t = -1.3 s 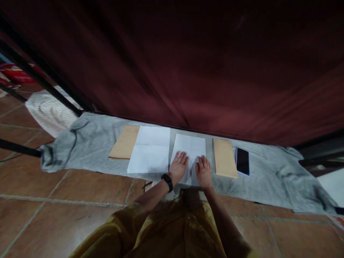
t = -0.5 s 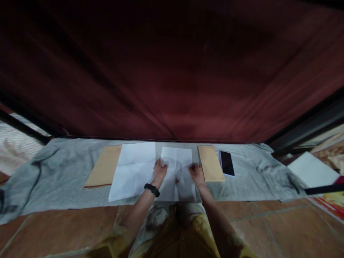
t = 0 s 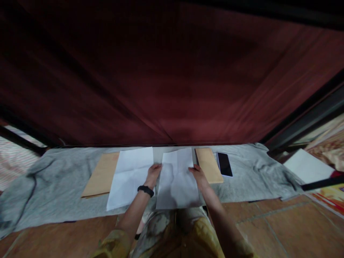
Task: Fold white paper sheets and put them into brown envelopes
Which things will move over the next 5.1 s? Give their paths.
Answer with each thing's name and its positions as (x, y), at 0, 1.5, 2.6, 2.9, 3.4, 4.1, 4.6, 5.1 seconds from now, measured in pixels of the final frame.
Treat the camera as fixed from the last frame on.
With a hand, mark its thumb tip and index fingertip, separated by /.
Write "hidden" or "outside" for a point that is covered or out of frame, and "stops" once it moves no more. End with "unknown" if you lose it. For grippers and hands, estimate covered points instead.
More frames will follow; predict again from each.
white paper sheet: (177, 176) (176, 183) (176, 177) (177, 176) (177, 173) stops
left hand: (167, 165)/(163, 168) (155, 201)/(166, 193) (165, 198)/(168, 194) (163, 184)/(160, 193) (163, 174)/(161, 179) (162, 173)/(158, 174) stops
right hand: (189, 167)/(191, 168) (196, 199)/(189, 192) (193, 195)/(188, 191) (192, 183)/(191, 182) (191, 175)/(192, 178) (192, 175)/(193, 175) stops

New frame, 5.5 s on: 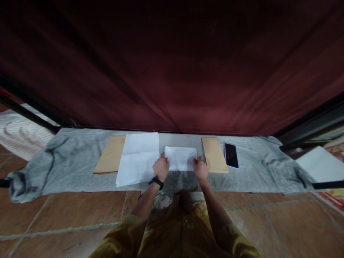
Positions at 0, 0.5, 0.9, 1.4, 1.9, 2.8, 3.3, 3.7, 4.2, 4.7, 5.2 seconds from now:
left hand: (165, 159)/(163, 159) (166, 159)/(163, 159) (166, 159)/(163, 159) (166, 160)/(165, 157) (165, 162)/(166, 154) (166, 162)/(167, 155) (166, 162)/(167, 155) (167, 162)/(167, 155) (167, 162)/(168, 156) (178, 167)/(179, 158) (179, 170)/(179, 161)
right hand: (196, 161)/(198, 161) (196, 160)/(198, 161) (196, 160)/(197, 162) (195, 160)/(197, 161) (195, 161)/(198, 161) (196, 161)/(198, 157) (198, 163)/(198, 158) (175, 163)/(175, 156) (177, 164)/(177, 157) (180, 166)/(179, 157) (188, 166)/(189, 157)

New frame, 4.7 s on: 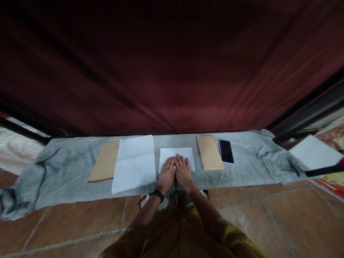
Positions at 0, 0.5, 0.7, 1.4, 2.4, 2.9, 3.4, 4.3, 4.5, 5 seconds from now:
left hand: (174, 167)/(174, 159) (176, 171)/(174, 161) (174, 172)/(171, 161) (167, 173)/(166, 161) (150, 174)/(155, 164) (177, 176)/(176, 166) (175, 176)/(171, 167) (173, 171)/(168, 161) stops
right hand: (176, 167)/(174, 158) (184, 166)/(185, 157) (185, 167)/(186, 158) (186, 167)/(187, 158) (185, 168)/(187, 159) (185, 168)/(187, 159) (186, 167)/(186, 158) (182, 165)/(183, 156) (175, 164)/(173, 157) (181, 163)/(182, 155)

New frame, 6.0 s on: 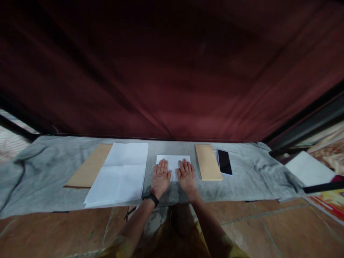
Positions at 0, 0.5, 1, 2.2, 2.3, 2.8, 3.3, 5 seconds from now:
left hand: (169, 172)/(167, 162) (164, 180)/(161, 169) (165, 183)/(157, 172) (174, 196)/(174, 182) (175, 196)/(174, 182) (174, 195)/(172, 180) (173, 193)/(171, 179) (161, 194)/(169, 184)
right hand: (179, 171)/(180, 162) (181, 172)/(184, 163) (185, 178)/(190, 168) (179, 193)/(178, 182) (181, 193)/(181, 181) (189, 192)/(190, 180) (185, 172)/(183, 164) (184, 173)/(182, 174)

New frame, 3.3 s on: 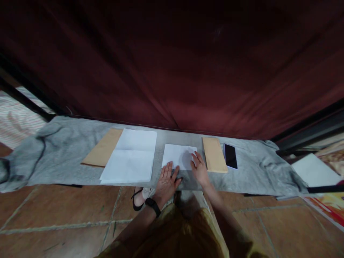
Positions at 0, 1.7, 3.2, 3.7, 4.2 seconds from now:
left hand: (179, 179)/(178, 167) (168, 179)/(176, 170) (168, 179)/(175, 171) (169, 179)/(175, 171) (182, 182)/(186, 168)
right hand: (192, 162)/(190, 154) (191, 162)/(189, 163) (176, 152)/(174, 146) (187, 168)/(185, 160) (188, 169)/(187, 161)

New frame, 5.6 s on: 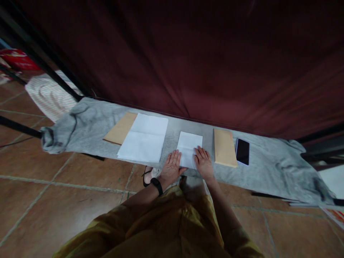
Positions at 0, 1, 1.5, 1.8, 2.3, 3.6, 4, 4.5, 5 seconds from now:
left hand: (185, 169)/(181, 154) (183, 169)/(182, 156) (181, 167)/(183, 159) (178, 159)/(180, 152) (174, 162)/(182, 156) (171, 163)/(182, 158) (179, 157)/(181, 156) (179, 150)/(178, 153) (179, 149)/(178, 151)
right hand: (195, 157)/(195, 149) (196, 169)/(194, 159) (195, 172)/(195, 160) (195, 172)/(195, 160) (195, 172)/(195, 160) (203, 168)/(195, 161) (200, 162)/(197, 161) (202, 155)/(199, 158) (201, 154)/(200, 156)

